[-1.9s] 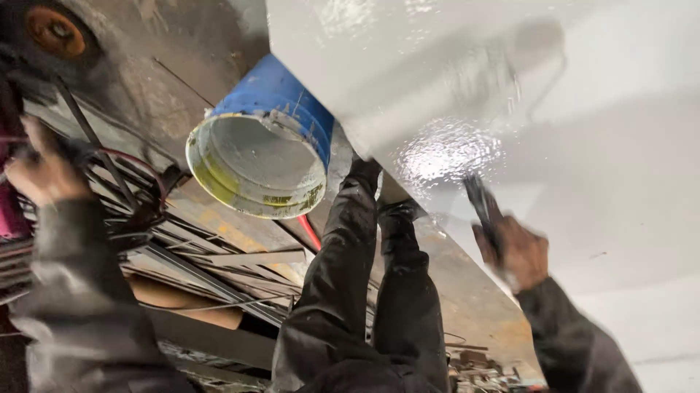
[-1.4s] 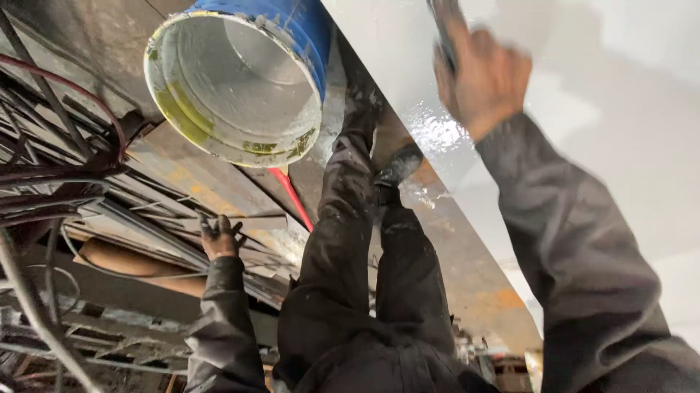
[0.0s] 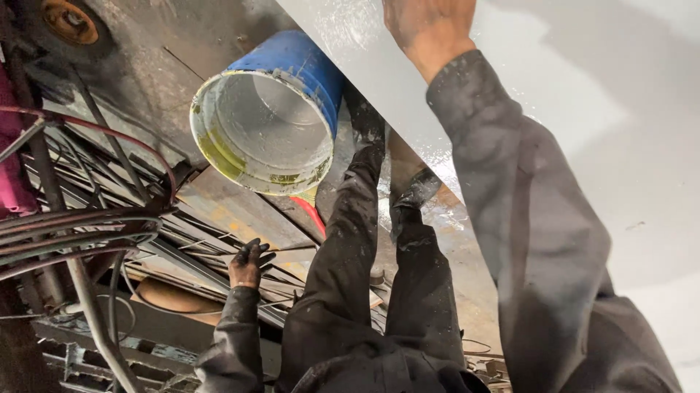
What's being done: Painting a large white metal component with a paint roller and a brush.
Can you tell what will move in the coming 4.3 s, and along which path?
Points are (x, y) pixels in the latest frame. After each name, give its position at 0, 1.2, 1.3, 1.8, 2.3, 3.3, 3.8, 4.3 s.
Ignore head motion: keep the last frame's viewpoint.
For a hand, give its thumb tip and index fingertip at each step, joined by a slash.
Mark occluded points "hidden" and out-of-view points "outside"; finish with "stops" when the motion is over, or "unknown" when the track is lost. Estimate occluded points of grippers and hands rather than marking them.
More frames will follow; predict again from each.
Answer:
paint roller with black handle: hidden (618, 183) (650, 175) (647, 146) outside (592, 176) (552, 203) (556, 128)
small paint brush: (254, 253) (275, 219) (260, 212) hidden hidden (250, 229) (264, 236) (293, 263)
left hand: (256, 247)/(259, 240) (284, 214)/(282, 202) (268, 206)/(268, 197) (223, 176)/(228, 174) (264, 204)/(262, 200) (264, 225)/(256, 221) (276, 236)/(258, 229) (303, 262)/(299, 253)
right hand: (398, 2)/(403, 5) (568, 244)/(599, 229) (618, 191)/(657, 180) (602, 160)/(640, 160) (670, 109)/outside (666, 198)/(697, 195) (515, 275)/(518, 268) (563, 219)/(569, 193)

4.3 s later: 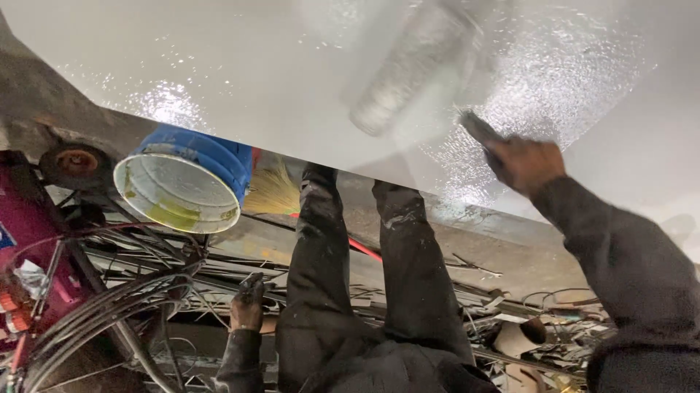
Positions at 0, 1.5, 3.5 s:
small paint brush: (252, 287) (199, 286) (222, 286)
left hand: (259, 284)/(258, 276) (203, 279)/(206, 280) (228, 276)/(229, 270)
right hand: (478, 158)/(470, 129) (249, 66)/(213, 39) unknown

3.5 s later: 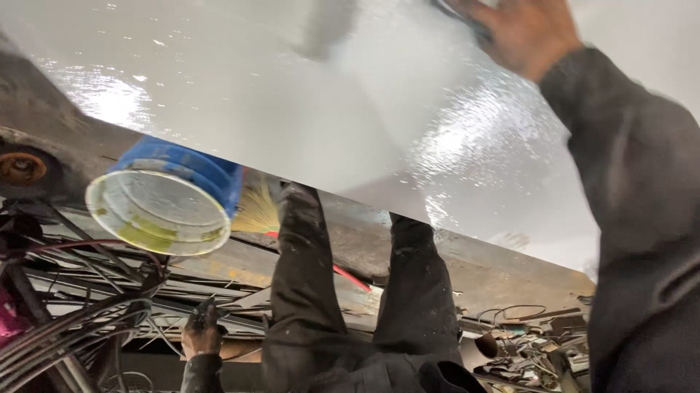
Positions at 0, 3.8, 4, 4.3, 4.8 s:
paint roller with black handle: hidden (665, 112) (582, 126) (513, 195) hidden
small paint brush: (205, 317) hidden hidden hidden (250, 312)

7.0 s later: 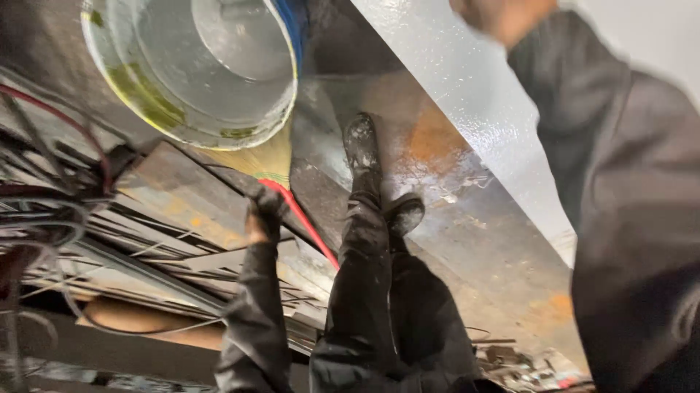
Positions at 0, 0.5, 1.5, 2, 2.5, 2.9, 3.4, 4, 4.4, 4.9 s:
paint roller with black handle: (514, 111) (554, 99) (590, 244) outside (693, 189) outside (672, 124) (624, 130) (629, 123) (635, 115)
blue paint bucket: (197, 60) (197, 60) (180, 59) (273, 131) (371, 188) (376, 168) (376, 173) (384, 194) (387, 201) (391, 203)
small paint brush: (268, 205) (270, 127) (182, 121) (231, 179) (296, 217) (328, 194) (339, 236) (336, 236) (334, 237) (345, 240)
left hand: (247, 197)/(263, 187) (237, 130)/(253, 111) (165, 99)/(170, 99) (226, 175)/(246, 177) (305, 233)/(323, 235) (358, 210)/(350, 208) (349, 240)/(361, 235) (353, 237)/(344, 238) stops
right hand: (465, 23)/outside (563, 120)/(568, 103) (631, 310)/(638, 294) (676, 336)/outside outside/(697, 289) outside (682, 177)/outside outside (649, 130)/(640, 96) outside

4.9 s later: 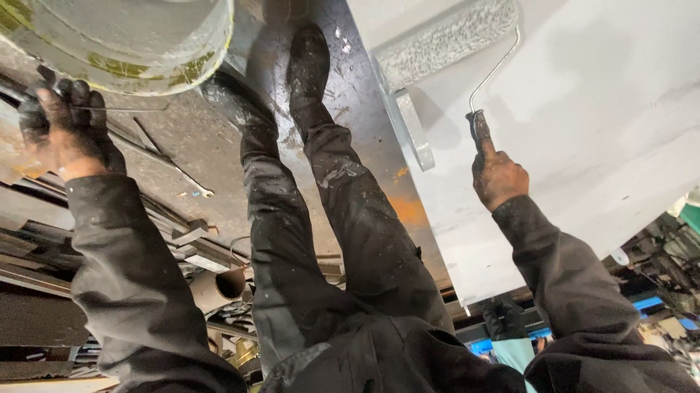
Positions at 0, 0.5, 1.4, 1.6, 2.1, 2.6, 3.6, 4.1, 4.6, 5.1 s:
paint roller with black handle: (451, 49) (435, 50) (392, 51) (323, 58) outside outside outside outside outside outside
blue paint bucket: (120, 38) (131, 41) (157, 2) stops
small paint brush: (20, 91) (10, 82) (111, 233) (87, 236) (38, 240) (186, 237) (174, 238) (184, 236) (178, 237) (220, 248)
left hand: (42, 96)/(30, 96) (26, 104)/(12, 98) (127, 232)/(98, 220) (104, 244)/(84, 232) (68, 253)/(36, 245) (185, 241)/(183, 229) (179, 231)/(179, 236) (185, 228)/(189, 228) (187, 235)/(185, 225) (223, 244)/(223, 235)

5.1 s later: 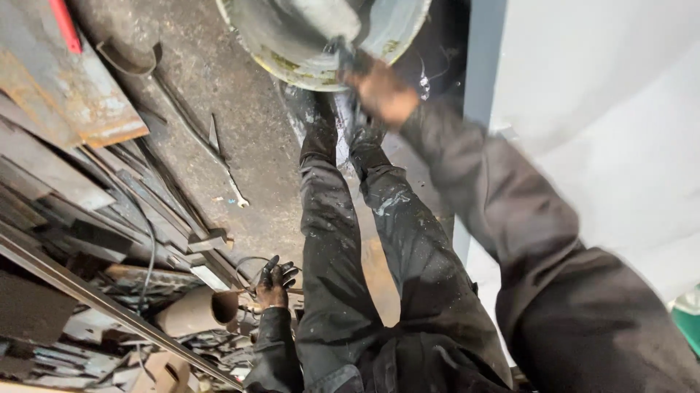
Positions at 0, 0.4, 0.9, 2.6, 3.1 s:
paint roller with black handle: (328, 20) (353, 18) (383, 14) outside outside
small paint brush: (271, 271) (290, 280) (275, 280) hidden hidden
left hand: (277, 267)/(276, 257) (292, 274)/(295, 267) (278, 275)/(280, 267) unknown
right hand: (349, 80)/(341, 62) (335, 59)/(319, 53) (352, 60)/(340, 46) (354, 131)/(371, 92) (370, 138)/(363, 106)

